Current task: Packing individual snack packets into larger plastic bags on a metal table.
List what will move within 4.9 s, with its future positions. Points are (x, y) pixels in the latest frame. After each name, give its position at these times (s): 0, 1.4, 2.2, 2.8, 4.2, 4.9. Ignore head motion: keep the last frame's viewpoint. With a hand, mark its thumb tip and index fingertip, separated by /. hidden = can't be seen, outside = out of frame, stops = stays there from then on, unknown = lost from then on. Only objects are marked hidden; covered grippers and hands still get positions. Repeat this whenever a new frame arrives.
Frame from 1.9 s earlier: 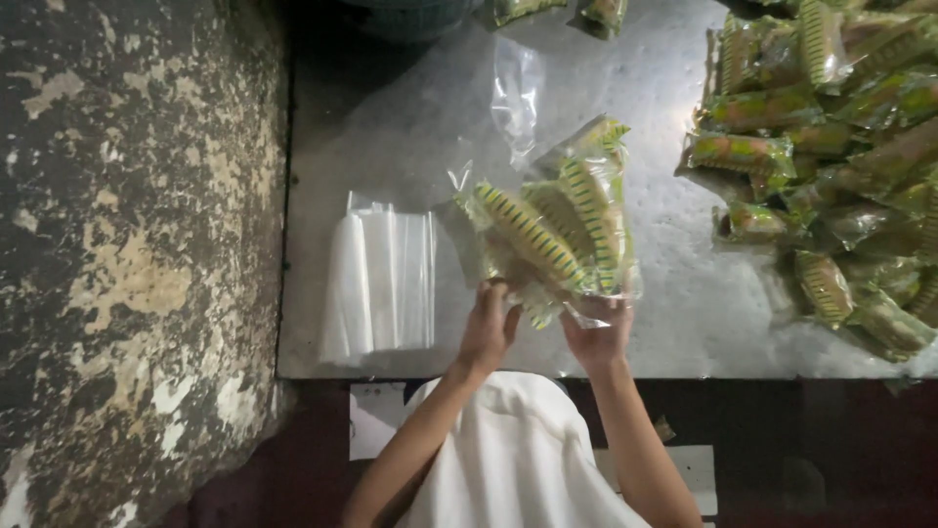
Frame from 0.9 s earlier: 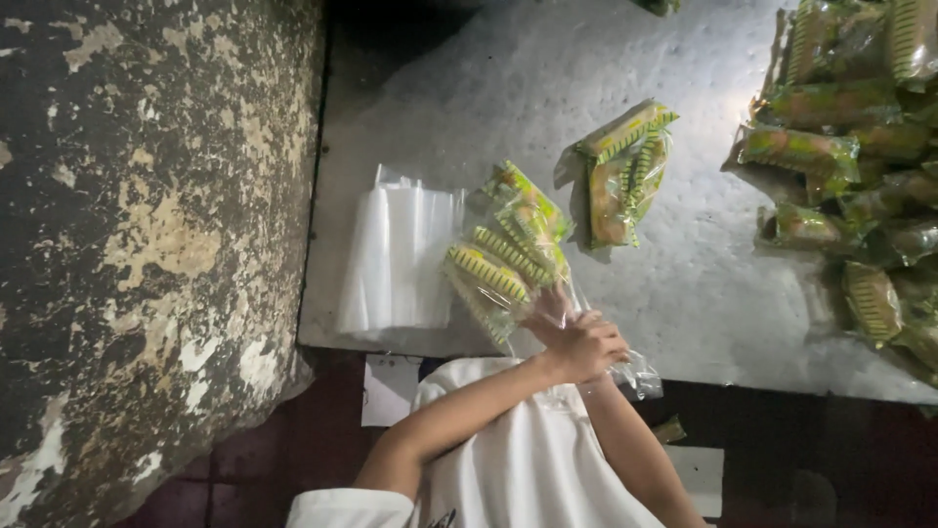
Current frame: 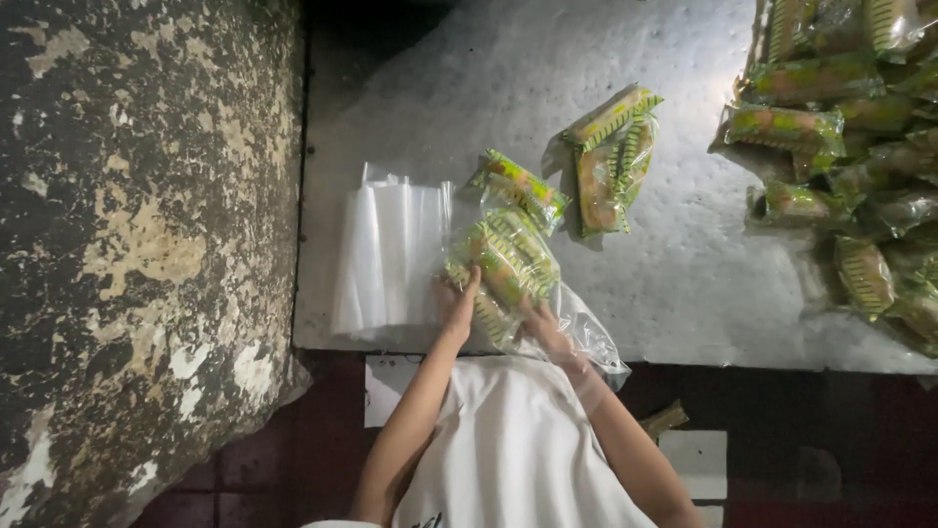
clear plastic bag: (525, 298) (508, 274) (500, 270) (502, 267) (509, 258) (510, 260)
bunch of green snack packets: (503, 271) (474, 244) (466, 249) (468, 245) (474, 230) (475, 241)
left hand: (481, 262)/(445, 277) (485, 273)/(429, 287) (511, 274)/(512, 271) (455, 265)/(422, 273) (483, 272)/(436, 249) (563, 336)/(591, 330)
right hand: (534, 312)/(528, 284) (482, 308)/(483, 298) (508, 263)/(504, 257) (492, 276)/(497, 269) (529, 243)/(531, 244) (644, 240)/(661, 231)

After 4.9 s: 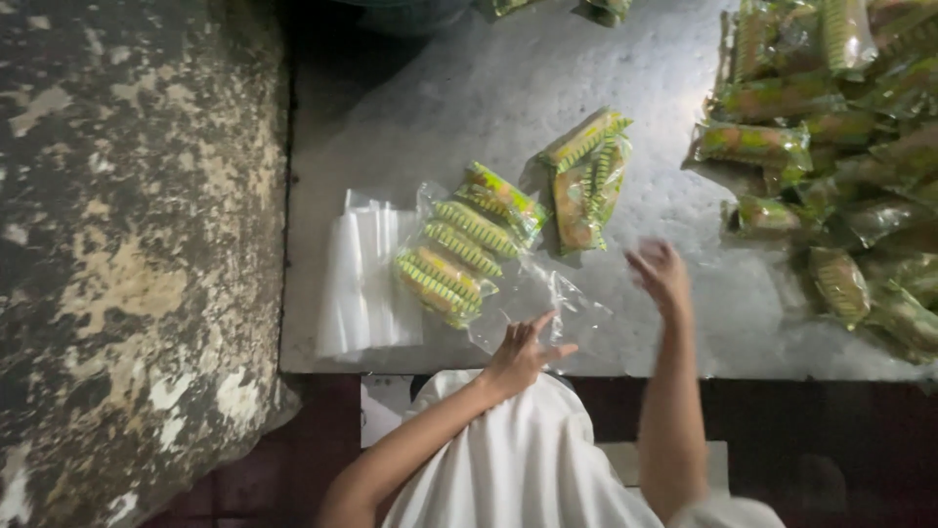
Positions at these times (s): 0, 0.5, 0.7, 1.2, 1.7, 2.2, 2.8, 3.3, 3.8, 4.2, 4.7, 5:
clear plastic bag: (491, 279) (488, 275) (485, 278) (486, 290) (488, 289) (511, 291) (528, 298) (520, 298) (504, 291) (494, 284) (490, 285) (485, 275)
bunch of green snack packets: (454, 261) (454, 261) (454, 261) (454, 261) (466, 266) (476, 277) (489, 287) (483, 283) (466, 279) (455, 273) (447, 274) (447, 269)
green snack packet: (607, 179) (658, 209) (661, 311) (527, 332) (516, 311) (538, 301) (520, 295) (502, 295) (490, 290) (473, 283) (463, 274) (459, 268)
left hand: (545, 352)/(572, 347) (528, 332)/(527, 314) (516, 324)/(535, 283) (545, 356)/(574, 341) (476, 274)/(451, 229) (476, 262)/(453, 276) (489, 280)/(465, 296) (503, 268)/(452, 254) (483, 275)/(433, 232) (490, 272)/(475, 232) (490, 274)/(473, 230) (478, 247)/(461, 211)
right hand: (623, 257)/(640, 247) (667, 237)/(664, 229) (657, 344)/(668, 320) (535, 365)/(540, 340) (522, 348)/(524, 309) (541, 313)/(539, 286) (511, 310)/(516, 279) (512, 313)/(521, 293) (506, 309)/(515, 286) (496, 295)/(499, 291) (514, 277)/(509, 265) (500, 253)/(500, 257)

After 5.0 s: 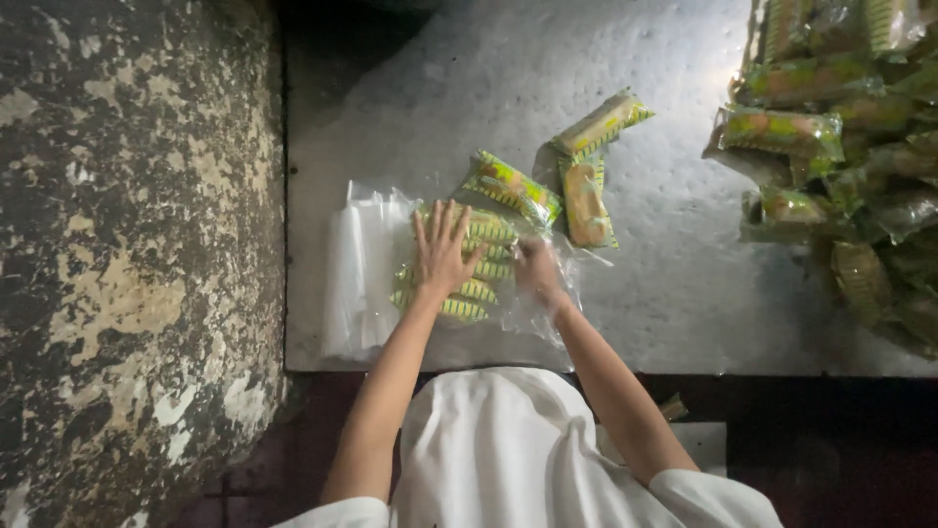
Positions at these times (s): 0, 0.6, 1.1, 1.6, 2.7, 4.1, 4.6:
clear plastic bag: (495, 273) (497, 279) (483, 278) (505, 289) (531, 281) (541, 306) (532, 309)
bunch of green snack packets: (454, 264) (458, 267) (451, 257) (475, 260) (497, 257) (503, 301) (489, 301)
green snack packet: (469, 268) (477, 276) (461, 263) (474, 268) (496, 259) (506, 304) (494, 303)
left hand: (488, 244)/(470, 206) (494, 257)/(479, 215) (434, 261)/(373, 270) (481, 297)/(453, 262) (459, 264)/(405, 272) (539, 265)/(517, 231) (540, 283)/(529, 247)
right hand: (510, 248)/(510, 252) (516, 295)/(511, 282) (488, 283)/(493, 273) (521, 306)/(515, 310) (526, 316)/(525, 313) (547, 284)/(544, 270) (540, 288)/(540, 280)

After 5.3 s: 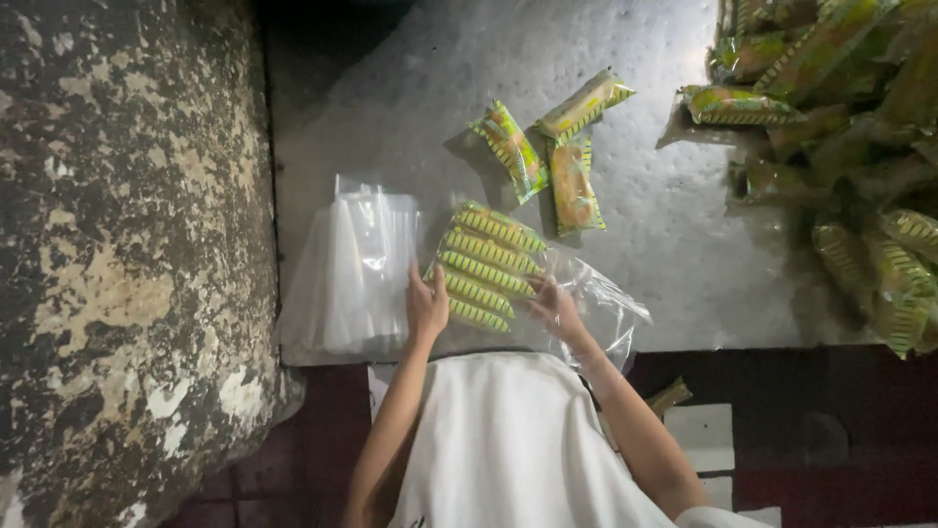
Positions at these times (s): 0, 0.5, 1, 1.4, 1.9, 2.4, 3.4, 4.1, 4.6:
clear plastic bag: (528, 286) (535, 289) (526, 282) (502, 264) (507, 257) stops
bunch of green snack packets: (488, 267) (496, 277) (486, 262) (455, 249) stops
green snack packet: (487, 273) (505, 280) (487, 265) (460, 255) (452, 248) stops
green snack packet: (510, 150) (510, 150) (510, 150) (510, 150) (507, 139) (580, 177) (684, 194) (594, 208) (663, 174)
green snack packet: (573, 183) (573, 183) (573, 183) (573, 183) (573, 183) (573, 183) (575, 185) (563, 241) (622, 200)
left hand: (439, 266)/(413, 260) (517, 278)/(504, 240) (518, 271)/(513, 225) (495, 208)/(478, 180) (526, 145)/(494, 152) (597, 208)/(580, 175) (585, 230)/(567, 173) (547, 191)/(542, 204) (569, 148)/(559, 119)
right hand: (520, 303)/(525, 281) (553, 300)/(543, 298) (517, 283)/(521, 289) (648, 343)/(629, 334) (580, 193)/(615, 173) (699, 181)/(637, 160) (758, 237)/(737, 210) (658, 266)/(609, 213) (730, 211)/(670, 188)

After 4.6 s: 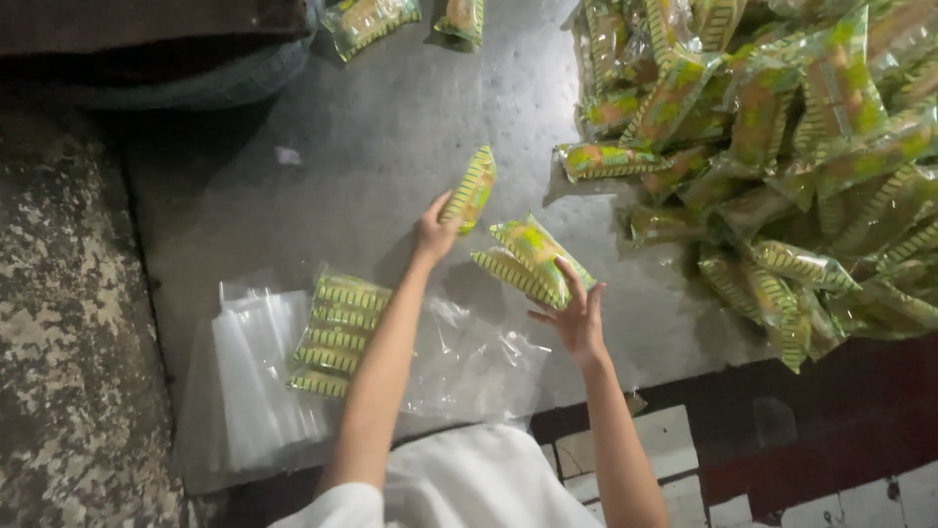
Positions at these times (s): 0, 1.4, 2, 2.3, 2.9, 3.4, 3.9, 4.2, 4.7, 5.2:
clear plastic bag: (410, 352) (410, 352) (410, 352) (410, 352) (402, 349) (375, 234) (363, 220) (370, 237) (365, 242) (358, 260)
bunch of green snack packets: (343, 336) (343, 336) (343, 336) (343, 336) (360, 331) (342, 193) (340, 177) (348, 198) (343, 199) (338, 212)
green snack packet: (344, 339) (344, 339) (344, 339) (344, 339) (363, 335) (344, 193) (344, 177) (353, 196) (350, 198) (343, 210)
green snack packet: (545, 255) (573, 260) (612, 294) (590, 271) (548, 298) (568, 356) (495, 298) (435, 283) (463, 339) (440, 312)
green snack packet: (517, 276) (540, 287) (584, 316) (579, 296) (538, 314) (555, 370) (480, 306) (427, 288) (453, 348) (425, 316)
green snack packet: (471, 189) (541, 326) (583, 342) (584, 326) (525, 343) (535, 392) (461, 327) (413, 307) (434, 371) (399, 347)
green snack packet: (610, 161) (610, 161) (610, 163) (582, 226) (589, 313) (609, 394) (528, 321) (457, 294) (496, 357) (475, 328)
left hand: (467, 221)/(454, 192) (492, 321)/(496, 290) (583, 186)/(589, 152) (527, 251)/(556, 216) (402, 354)/(355, 342) (424, 311)/(365, 280) (396, 329)/(385, 315) (369, 331)/(381, 325) (369, 337)/(373, 299) (360, 371)/(374, 358)
right hand: (612, 284)/(561, 258) (644, 297)/(589, 265) (652, 291)/(600, 283) (671, 273)/(611, 266) (621, 324)/(598, 321) (638, 429)/(618, 385) (555, 353)/(537, 338) (480, 318)/(474, 302) (523, 381)/(508, 365) (498, 340)/(469, 324)

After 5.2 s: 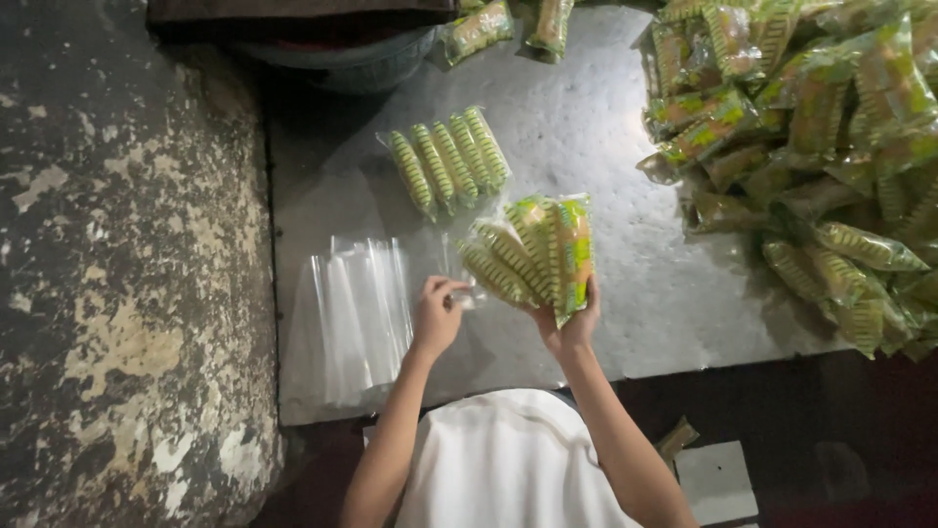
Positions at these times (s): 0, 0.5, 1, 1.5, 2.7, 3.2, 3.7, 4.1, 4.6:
clear plastic bag: (463, 202) (465, 215) (466, 226) (461, 234) (454, 257) (459, 259) (482, 236) (484, 231) (482, 227)
bunch of green snack packets: (448, 163) (450, 179) (453, 190) (449, 201) (438, 215) (441, 213) (475, 184) stops
green snack packet: (453, 161) (452, 179) (457, 192) (455, 202) (442, 219) (442, 215) (478, 187) stops
green snack packet: (535, 246) (512, 263) (510, 302) (508, 301) (488, 298) (485, 291) (502, 264) stops
green snack packet: (514, 260) (521, 256) (507, 284) (516, 288) (504, 293) (505, 287) (520, 265) stops
green snack packet: (497, 274) (500, 272) (504, 269) (493, 273) (514, 288) (515, 284) (534, 265) (531, 263) (529, 259)
green snack packet: (569, 257) (502, 274) (503, 352) (503, 321) (441, 322) (447, 329) (455, 292) (457, 282) (461, 275)
left hand: (455, 302)/(470, 289) (444, 306)/(437, 283) (477, 295)/(466, 279) (449, 301)/(446, 288) (515, 353)/(507, 329) (548, 343)/(551, 340) (469, 334)/(472, 280) (475, 330)/(471, 285) (480, 332)/(470, 285)
right hand: (590, 268)/(559, 261) (517, 294)/(517, 293) (510, 361)/(512, 346) (521, 328)/(526, 333) (484, 365)/(478, 339) (480, 367)/(480, 336) (482, 351)/(482, 330) (487, 352)/(488, 337) (499, 348)/(492, 327)

